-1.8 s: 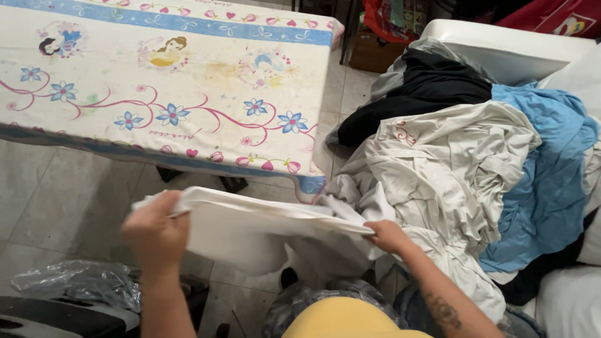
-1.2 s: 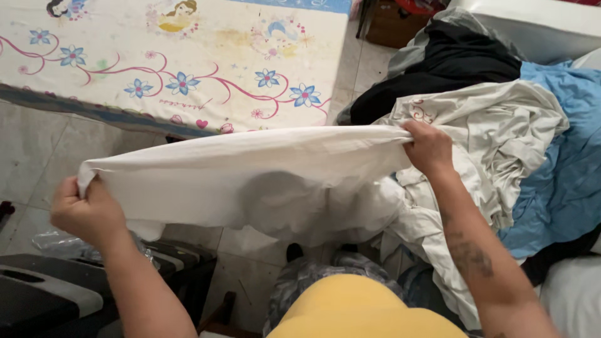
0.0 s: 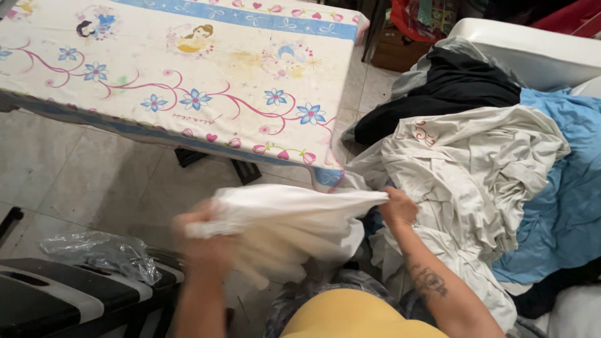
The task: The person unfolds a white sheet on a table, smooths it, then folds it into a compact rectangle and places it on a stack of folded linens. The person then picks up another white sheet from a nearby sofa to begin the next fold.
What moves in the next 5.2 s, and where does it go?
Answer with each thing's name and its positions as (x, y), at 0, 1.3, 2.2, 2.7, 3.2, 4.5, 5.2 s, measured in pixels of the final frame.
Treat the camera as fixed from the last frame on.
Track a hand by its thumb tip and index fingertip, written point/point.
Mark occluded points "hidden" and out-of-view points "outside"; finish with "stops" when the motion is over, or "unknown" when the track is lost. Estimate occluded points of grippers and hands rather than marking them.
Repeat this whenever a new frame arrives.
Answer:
plain white sheet: (286, 225) (296, 225) (242, 222) (275, 208) (239, 233) (271, 215) (295, 223)
left hand: (216, 213)/(222, 220) (263, 220)/(262, 216) (146, 206)/(143, 207) (279, 228)/(260, 203) (206, 229)/(197, 209) (259, 215)/(253, 198) (289, 227)/(286, 218)
right hand: (384, 192)/(383, 190) (341, 233)/(345, 227) (327, 224)/(331, 217) (310, 219)/(307, 200) (318, 240)/(312, 195) (282, 227)/(270, 211) (311, 217)/(307, 207)

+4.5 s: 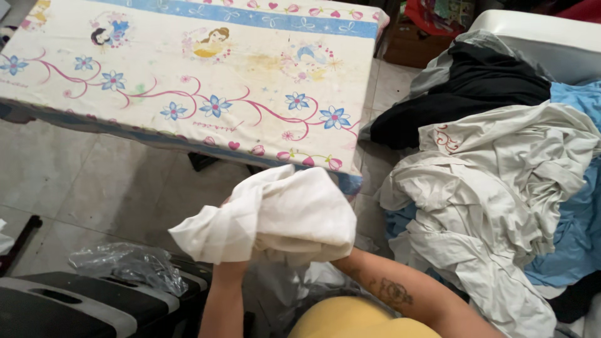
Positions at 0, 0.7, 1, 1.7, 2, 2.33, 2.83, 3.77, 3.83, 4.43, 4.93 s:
plain white sheet: (277, 218) (302, 226) (317, 229) (285, 214) (257, 193) (209, 199) (237, 192) (282, 217) (265, 218) (253, 223) (256, 230)
left hand: (265, 219)/(259, 202) (295, 230)/(292, 221) (292, 223)/(288, 214) (235, 181)/(229, 183) (124, 171)/(119, 174) (24, 186)/(25, 179) (111, 147)/(109, 149) (266, 220)/(272, 211) (243, 215)/(247, 204) (300, 239)/(300, 217) (217, 208)/(219, 198)
right hand: (288, 229)/(276, 213) (317, 221)/(313, 210) (365, 205)/(357, 198) (382, 270)/(381, 251) (406, 184)/(412, 180) (383, 187)/(388, 178) (350, 177)/(353, 162) (284, 231)/(283, 190) (290, 243)/(287, 219) (299, 235)/(295, 222) (321, 240)/(316, 228)

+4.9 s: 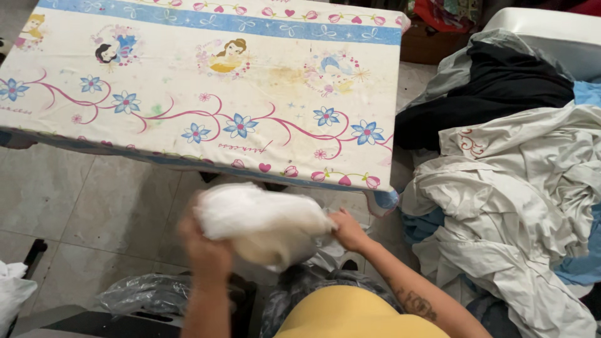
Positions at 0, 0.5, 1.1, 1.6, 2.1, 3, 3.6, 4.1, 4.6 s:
plain white sheet: (266, 223) (307, 211) (281, 211) (294, 202) (288, 195) (279, 186) (257, 221) (285, 228) (274, 228)
left hand: (232, 206)/(234, 196) (306, 219)/(304, 211) (259, 215)/(245, 188) (244, 187)/(241, 185) (323, 216)/(306, 187) (288, 205)/(249, 159) (220, 211)/(206, 195) (322, 241)/(311, 220) (246, 223)/(242, 211)
right hand: (327, 231)/(321, 218) (318, 231)/(316, 213) (337, 209)/(331, 197) (372, 165)/(370, 157) (305, 208)/(307, 195) (332, 190)/(325, 182) (335, 223)/(331, 215) (315, 225)/(312, 215) (330, 241)/(327, 234)

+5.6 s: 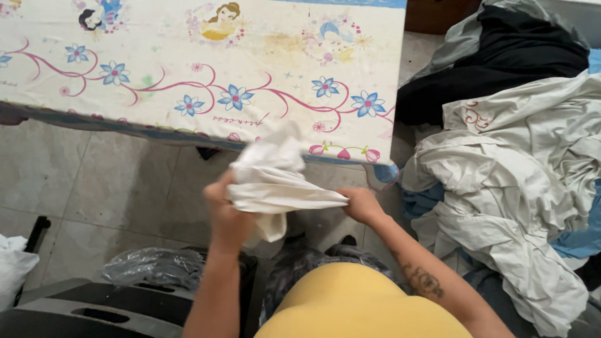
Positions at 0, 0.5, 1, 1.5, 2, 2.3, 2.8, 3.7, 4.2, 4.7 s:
plain white sheet: (277, 188) (230, 186) (265, 207) (262, 207) (252, 211) (261, 202) (284, 196) (285, 85) (318, 60) (338, 61)
left hand: (255, 184)/(256, 178) (146, 175)/(118, 162) (273, 209)/(273, 198) (178, 188)/(170, 185) (115, 170)/(116, 167) (100, 162)/(106, 160) (79, 139)/(71, 167) outside outside outside
right hand: (340, 202)/(333, 194) (370, 175)/(365, 175) (285, 221)/(287, 202) (362, 223)/(363, 214) (405, 229)/(409, 219) (449, 215)/(453, 211) (549, 234)/(541, 233) (470, 39)/(468, 49) (447, 63)/(451, 65) (471, 27)/(481, 29)

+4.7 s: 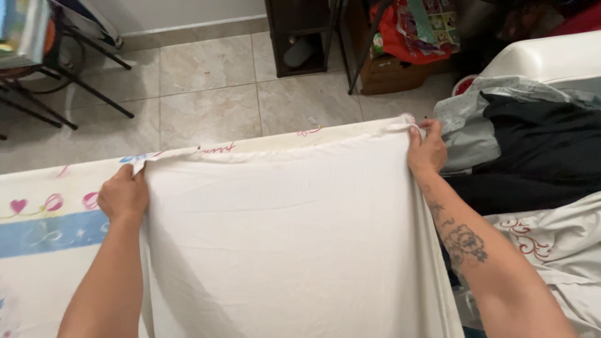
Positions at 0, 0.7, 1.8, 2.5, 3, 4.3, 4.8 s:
plain white sheet: (286, 244) (290, 228) (303, 290) outside outside outside outside
left hand: (139, 168)/(133, 173) (142, 161)/(129, 163) (294, 211)/(280, 184) outside outside outside outside
right hand: (411, 127)/(423, 125) (412, 123)/(414, 120) outside outside outside outside outside

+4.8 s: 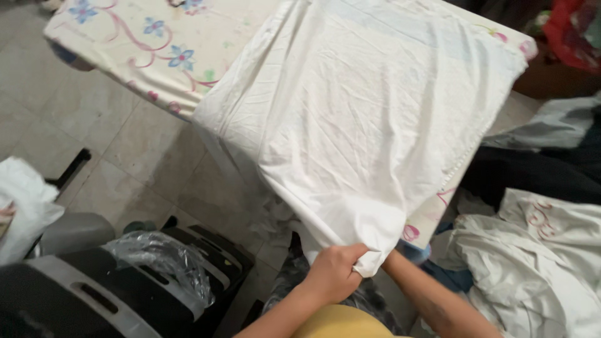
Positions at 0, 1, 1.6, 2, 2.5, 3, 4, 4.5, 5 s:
plain white sheet: (352, 127) (347, 147) (352, 110) (352, 99) (342, 76) (354, 82) (366, 119) (366, 119) (348, 110)
left hand: (364, 262)/(367, 256) (343, 307)/(341, 295) (354, 201)/(352, 199) (405, 121)/(404, 115) (416, 27)/(423, 12) (406, 21)/(409, 18) (295, 199)/(287, 193) (248, 172)/(238, 166) (231, 141)/(228, 143)
right hand: (353, 211)/(341, 209) (427, 281)/(427, 279) (463, 181)/(450, 183) (486, 107)/(491, 111) (478, 68)/(486, 73) (493, 58)/(504, 54) (354, 204)/(355, 192) (308, 208)/(308, 199) (257, 154)/(258, 147)

